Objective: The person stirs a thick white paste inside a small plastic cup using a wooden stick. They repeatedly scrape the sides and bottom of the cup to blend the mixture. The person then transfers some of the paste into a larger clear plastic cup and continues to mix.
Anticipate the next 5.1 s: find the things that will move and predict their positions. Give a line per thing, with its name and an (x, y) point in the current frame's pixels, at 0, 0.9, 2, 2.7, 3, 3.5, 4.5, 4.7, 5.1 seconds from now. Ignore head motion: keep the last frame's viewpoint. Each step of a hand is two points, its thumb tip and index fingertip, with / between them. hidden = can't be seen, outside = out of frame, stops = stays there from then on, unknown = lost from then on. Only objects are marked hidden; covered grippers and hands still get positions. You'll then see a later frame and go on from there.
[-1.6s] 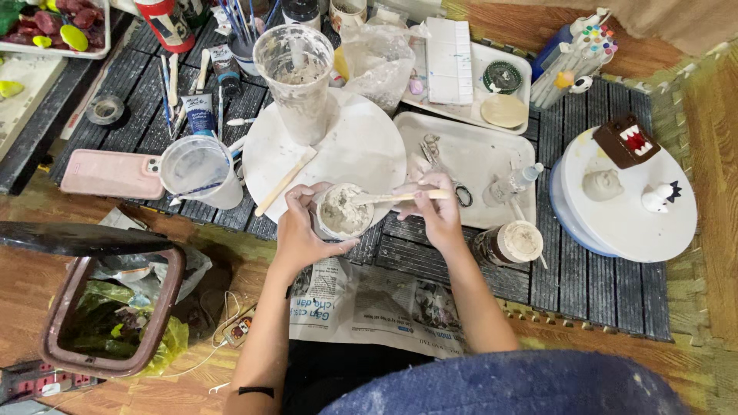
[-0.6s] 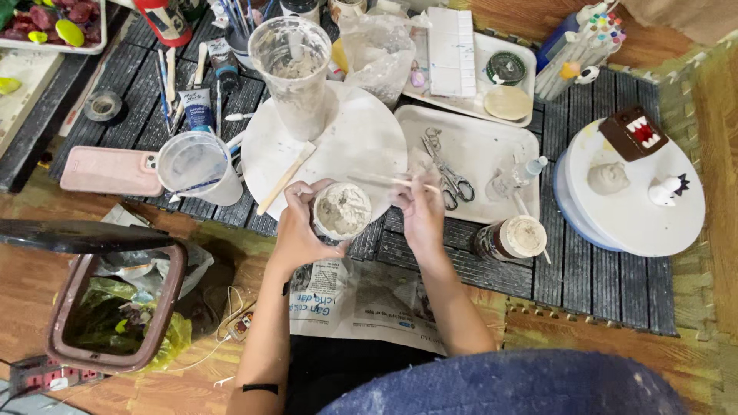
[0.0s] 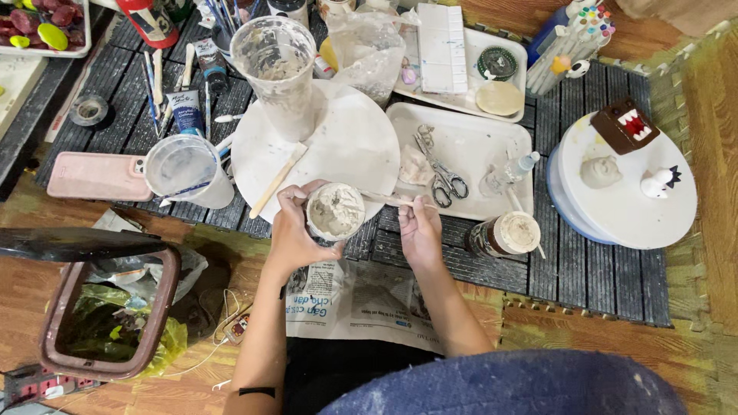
wooden-handled stirring spatula: (398, 199) (392, 204) (394, 220) (382, 238) (394, 229) (414, 228) (380, 227) (368, 212) (374, 204)
left hand: (344, 239)/(303, 195) (354, 225)/(295, 183) (352, 228)/(289, 182) (354, 233)/(295, 180) (361, 232)/(298, 187) stops
right hand: (419, 198)/(417, 201) (413, 207)/(420, 209) (427, 213)/(426, 214) (401, 250)/(399, 253) (415, 236)/(410, 235) (441, 228)/(430, 228) (399, 222)/(392, 231) (391, 216)/(383, 220) (407, 204)/(398, 210)

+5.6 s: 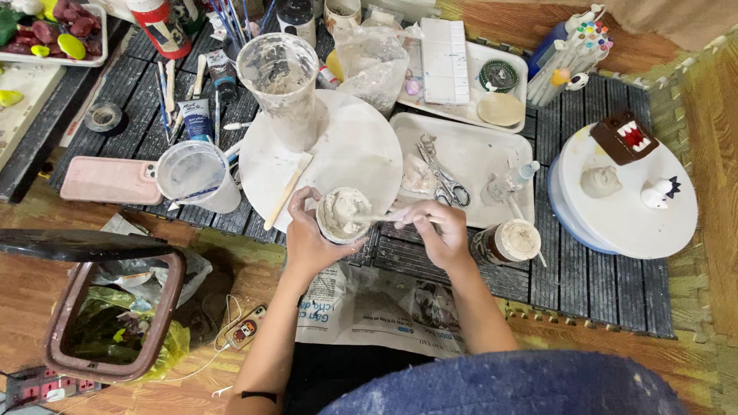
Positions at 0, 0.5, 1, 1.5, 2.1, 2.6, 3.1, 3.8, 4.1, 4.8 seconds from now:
wooden-handled stirring spatula: (390, 218) (377, 238) (370, 223) (374, 225) (397, 199) (374, 203) (367, 209) (353, 225) (345, 233) (370, 213)
left hand: (364, 237)/(307, 189) (364, 237)/(308, 189) (363, 237)/(307, 187) (362, 236)/(307, 188) (362, 237)/(307, 190) (363, 238)/(308, 190) (364, 238)/(307, 190) (351, 235)/(336, 204) (359, 239)/(304, 190) (360, 239)/(306, 190)
right hand: (411, 214)/(406, 218) (390, 249)/(391, 250) (384, 226)/(379, 227) (399, 219)/(388, 223) (425, 185)/(413, 192) (402, 191)/(392, 198) (388, 203)/(380, 204) (307, 235)/(306, 225) (346, 244)/(349, 241) (415, 193)/(401, 202)

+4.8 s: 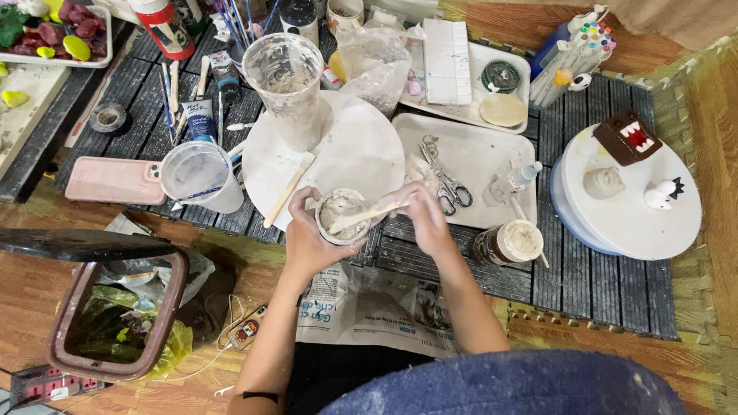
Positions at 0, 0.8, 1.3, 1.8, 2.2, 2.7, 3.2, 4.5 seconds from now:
wooden-handled stirring spatula: (372, 213) (387, 206) (385, 215) (379, 211) (392, 208) (401, 198) (409, 219) (418, 189)
right hand: (417, 194)/(403, 202) (422, 195)/(409, 199) (416, 212)/(407, 213) (408, 206)/(399, 205) (432, 203)/(419, 203) (441, 193)/(430, 193) (453, 210)/(442, 210) (439, 186)/(438, 186)

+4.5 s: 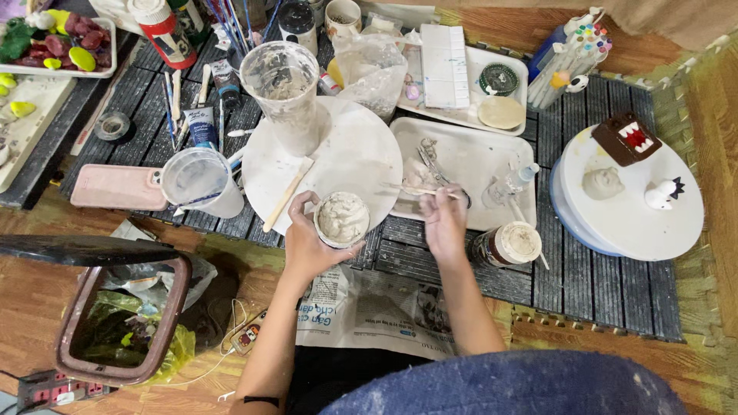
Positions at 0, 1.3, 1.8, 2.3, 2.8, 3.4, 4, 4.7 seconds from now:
wooden-handled stirring spatula: (417, 191) (404, 226) (403, 214) (405, 218) (392, 221) (419, 211) (402, 207) (377, 208)
right hand: (439, 188)/(438, 188) (420, 225)/(419, 229) (431, 215)/(437, 212) (432, 227)/(440, 224) (413, 225)/(420, 221) (449, 216)/(452, 215) (438, 194)/(434, 189) (415, 207)/(411, 193)

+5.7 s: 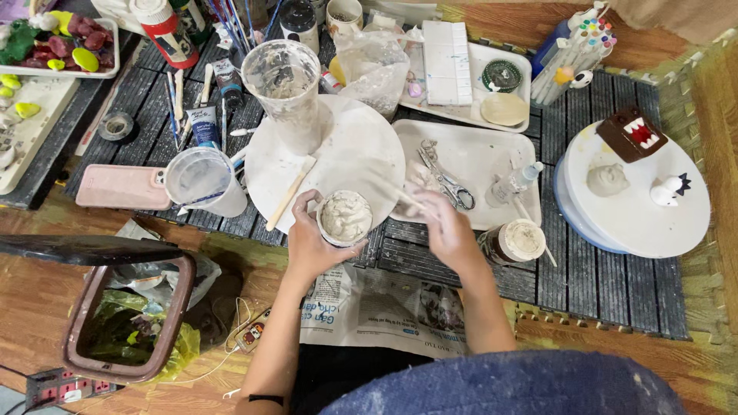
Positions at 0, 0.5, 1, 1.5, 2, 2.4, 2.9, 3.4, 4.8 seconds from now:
wooden-handled stirring spatula: (401, 194) (435, 194) (409, 221) (381, 227) (380, 219) (368, 239) (366, 210) (363, 205) (373, 207)
right hand: (428, 212)/(419, 197) (447, 191)/(447, 189) (430, 219)/(431, 220) (383, 230)/(383, 234) (388, 227)/(390, 224) (380, 244)/(380, 246) (376, 206)/(379, 204) (374, 197)/(367, 196) (394, 193)/(384, 196)

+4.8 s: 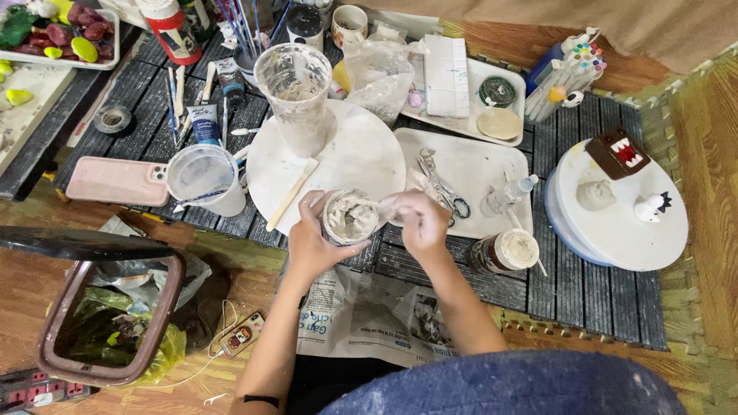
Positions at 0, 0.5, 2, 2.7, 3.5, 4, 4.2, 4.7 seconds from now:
wooden-handled stirring spatula: (383, 211) (384, 214) (371, 217) (373, 218) (370, 199) (369, 205) (367, 208) (366, 210)
right hand: (404, 198)/(394, 201) (404, 204)/(394, 208) (382, 210)/(374, 213) (381, 207)/(373, 209) (375, 183)/(373, 181) (379, 193)/(368, 198) (373, 194)/(368, 201) (375, 201)/(367, 200)

